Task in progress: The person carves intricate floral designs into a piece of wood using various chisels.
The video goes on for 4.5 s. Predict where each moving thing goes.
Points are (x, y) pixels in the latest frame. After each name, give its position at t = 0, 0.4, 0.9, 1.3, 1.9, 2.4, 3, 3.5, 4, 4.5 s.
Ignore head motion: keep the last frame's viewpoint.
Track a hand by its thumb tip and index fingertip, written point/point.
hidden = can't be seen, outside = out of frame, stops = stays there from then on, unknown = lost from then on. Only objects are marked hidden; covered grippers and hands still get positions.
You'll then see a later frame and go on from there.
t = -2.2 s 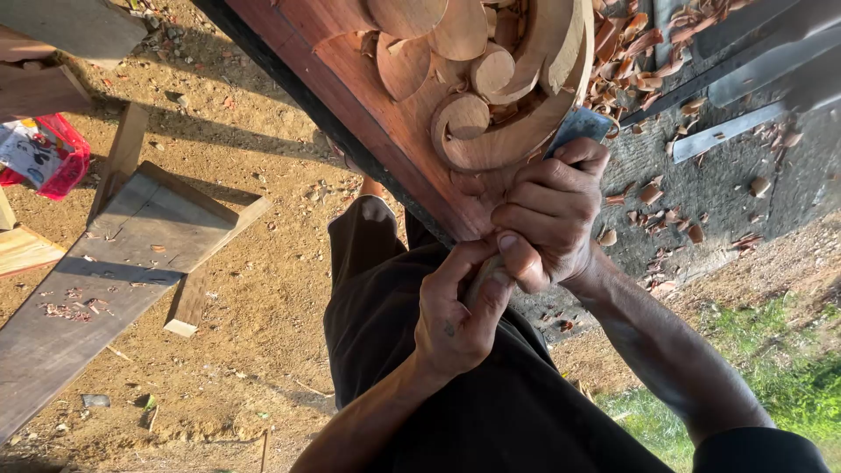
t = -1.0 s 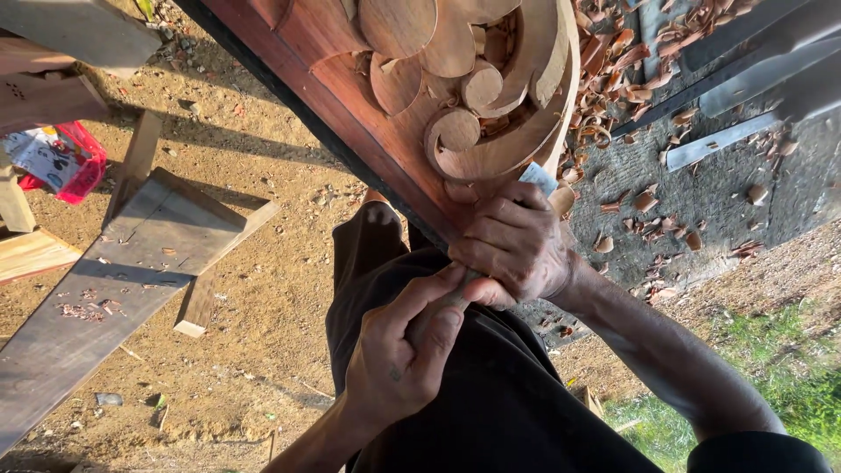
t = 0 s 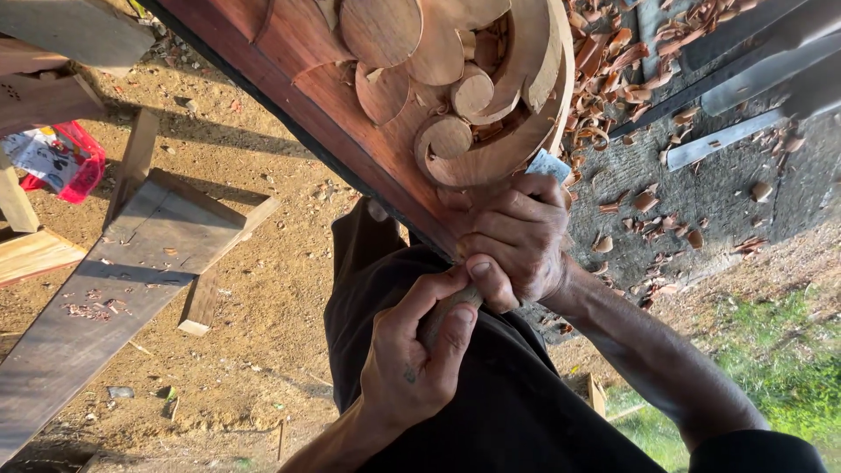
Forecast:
wide chisel with pale wooden handle: (489, 258) (493, 242) (486, 260) (482, 262) (464, 267) (470, 261) (468, 334) (522, 298) (531, 284) (534, 272)
left hand: (464, 307)/(474, 273) (466, 297)/(474, 262) (461, 313)/(469, 282) (459, 310)/(467, 297) (433, 314)/(442, 282) (440, 303)/(450, 283) (436, 367)/(448, 332) (505, 356)/(498, 329) (512, 336)/(509, 308) (516, 323)/(513, 286)
right hand: (472, 260)/(466, 246) (475, 252)/(467, 234) (463, 278)/(461, 250) (464, 274)/(463, 251) (443, 300)/(445, 248) (453, 262)/(453, 246) (446, 354)/(458, 309) (505, 335)/(522, 292) (523, 275)/(536, 271) (524, 260)/(540, 262)

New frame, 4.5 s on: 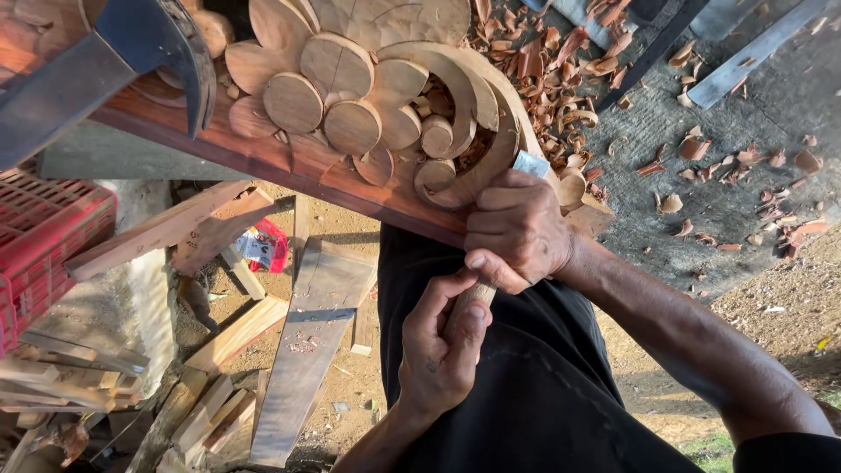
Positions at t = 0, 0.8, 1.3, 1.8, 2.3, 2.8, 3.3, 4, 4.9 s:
wide chisel with pale wooden handle: (489, 263) (493, 265) (491, 273) (495, 263) (555, 302) (462, 356) (331, 317) (229, 94) outside
dark claw hammer: (103, 63) (103, 63) (103, 63) (103, 63) (103, 63) (103, 63) (103, 63) (103, 63) outside
left hand: (480, 310)/(481, 278) (486, 304)/(487, 278) (489, 312)/(487, 287) (500, 303)/(497, 275) (539, 261)/(541, 217) (478, 308)/(586, 273) outside unknown
right hand: (462, 258)/(495, 252) (479, 257)/(489, 249) (481, 270)/(494, 257) (490, 251)/(499, 246) (618, 288)/(614, 303) (535, 420)/(473, 383) (316, 386)/(305, 399) (57, 246)/(104, 213) (241, 231)/(289, 209)

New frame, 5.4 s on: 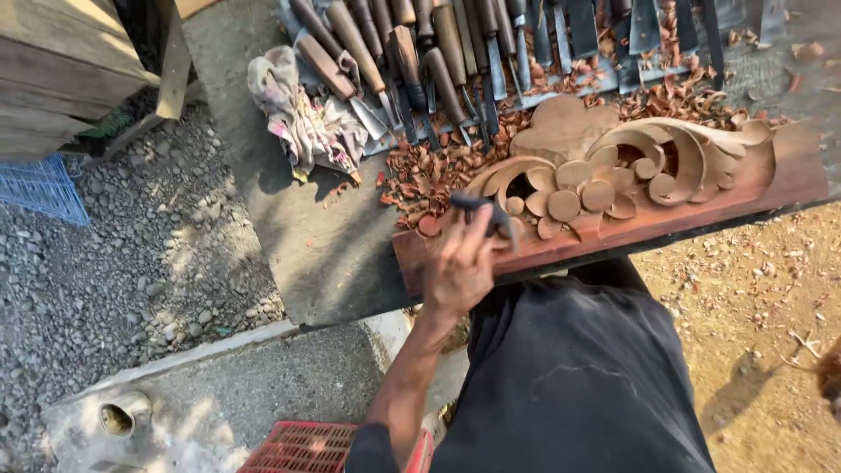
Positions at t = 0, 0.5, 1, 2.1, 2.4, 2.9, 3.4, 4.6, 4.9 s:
dark claw hammer: (476, 234) (353, 240) (527, 263) stops
narrow chisel with brown wooden handle: (410, 74) (410, 74) (433, 119) (613, 236) (630, 235) (630, 209) (636, 210) (642, 203) (644, 202)
left hand: (481, 240)/(481, 207) (351, 217)/(344, 200) (453, 112)/(437, 81) (693, 183)/(681, 181) (725, 180)/(723, 167) (726, 136)/(726, 132) (722, 134)/(724, 130) (724, 131)/(725, 126) (729, 126)/(731, 120)
right hand: (742, 351)/(744, 332) (780, 301)/(763, 280) (779, 285)/(755, 287) (712, 224)/(731, 162) (715, 206)/(717, 151) (717, 156)/(717, 116) (707, 152)/(707, 134) stops

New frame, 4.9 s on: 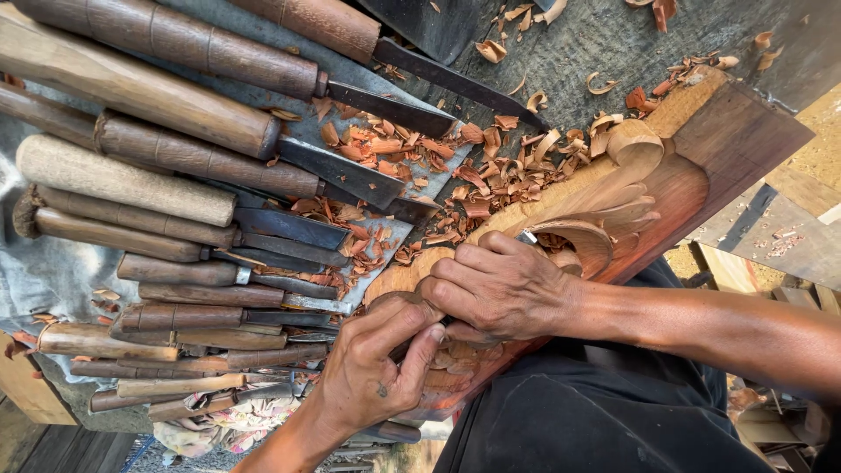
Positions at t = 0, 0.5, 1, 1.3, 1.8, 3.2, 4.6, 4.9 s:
narrow chisel with brown wooden handle: (444, 313) (452, 291) (426, 305) (434, 303) (447, 294) (466, 289) (498, 281) (510, 284)
left hand: (435, 330)/(433, 322) (439, 314)/(442, 301) (419, 323)/(419, 314) (424, 320)/(424, 312) (435, 315)/(441, 299) (456, 315)/(463, 296) (486, 308)/(490, 294) (475, 321)/(498, 300)
right hand: (448, 332)/(432, 291) (440, 305)/(442, 267) (430, 311)/(422, 280) (433, 315)/(425, 278) (432, 301)/(436, 261) (443, 302)/(453, 262) (478, 283)/(489, 247) (482, 280)/(503, 253)

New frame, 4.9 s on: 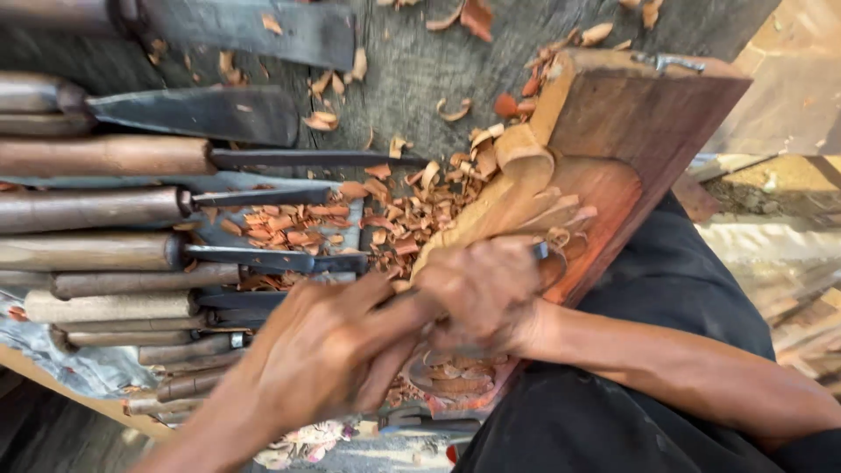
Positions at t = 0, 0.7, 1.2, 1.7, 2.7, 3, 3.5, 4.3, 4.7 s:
narrow chisel with brown wooden handle: (440, 305) (436, 306) (443, 278) (440, 286) (401, 461) (391, 442) (362, 384) (357, 365) (359, 355)
left hand: (405, 344)/(420, 323) (412, 329)/(417, 312) (406, 312)/(415, 295) (416, 312)/(424, 297) outside/(384, 455) (380, 464)/(379, 442) (355, 405)/(353, 385) (347, 388)/(348, 373) (348, 372)/(349, 355)
right hand: (421, 303)/(426, 276) (419, 305)/(418, 275) (418, 282)/(426, 252) (420, 273)/(434, 254) outside/(471, 444) (409, 457)/(360, 405) (362, 398)/(341, 355) (361, 372)/(341, 337) (362, 365)/(344, 328)

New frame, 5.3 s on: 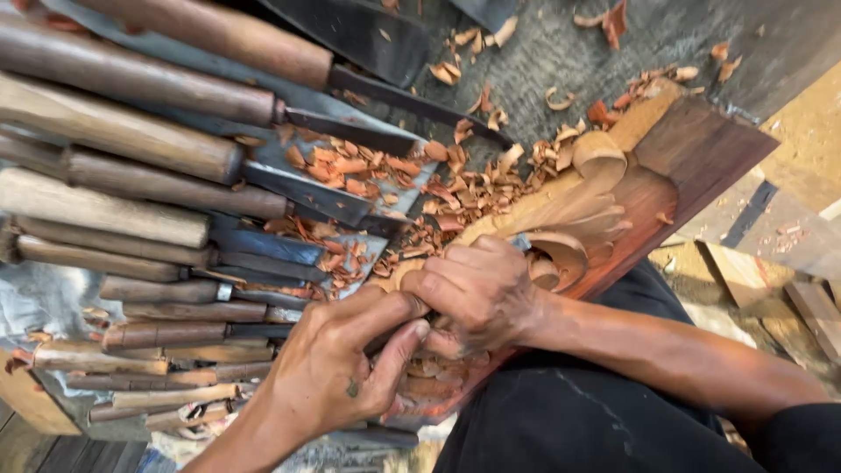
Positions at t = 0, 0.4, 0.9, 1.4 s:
narrow chisel with brown wooden handle: (428, 313) (448, 301) (447, 310) (439, 433)
left hand: (416, 330)/(414, 319) (430, 311)/(433, 296) (429, 330)/(431, 312) (428, 459)/(432, 428)
right hand: (415, 320)/(412, 281) (428, 305)/(430, 265) (421, 316)/(430, 276) (433, 447)/(425, 403)

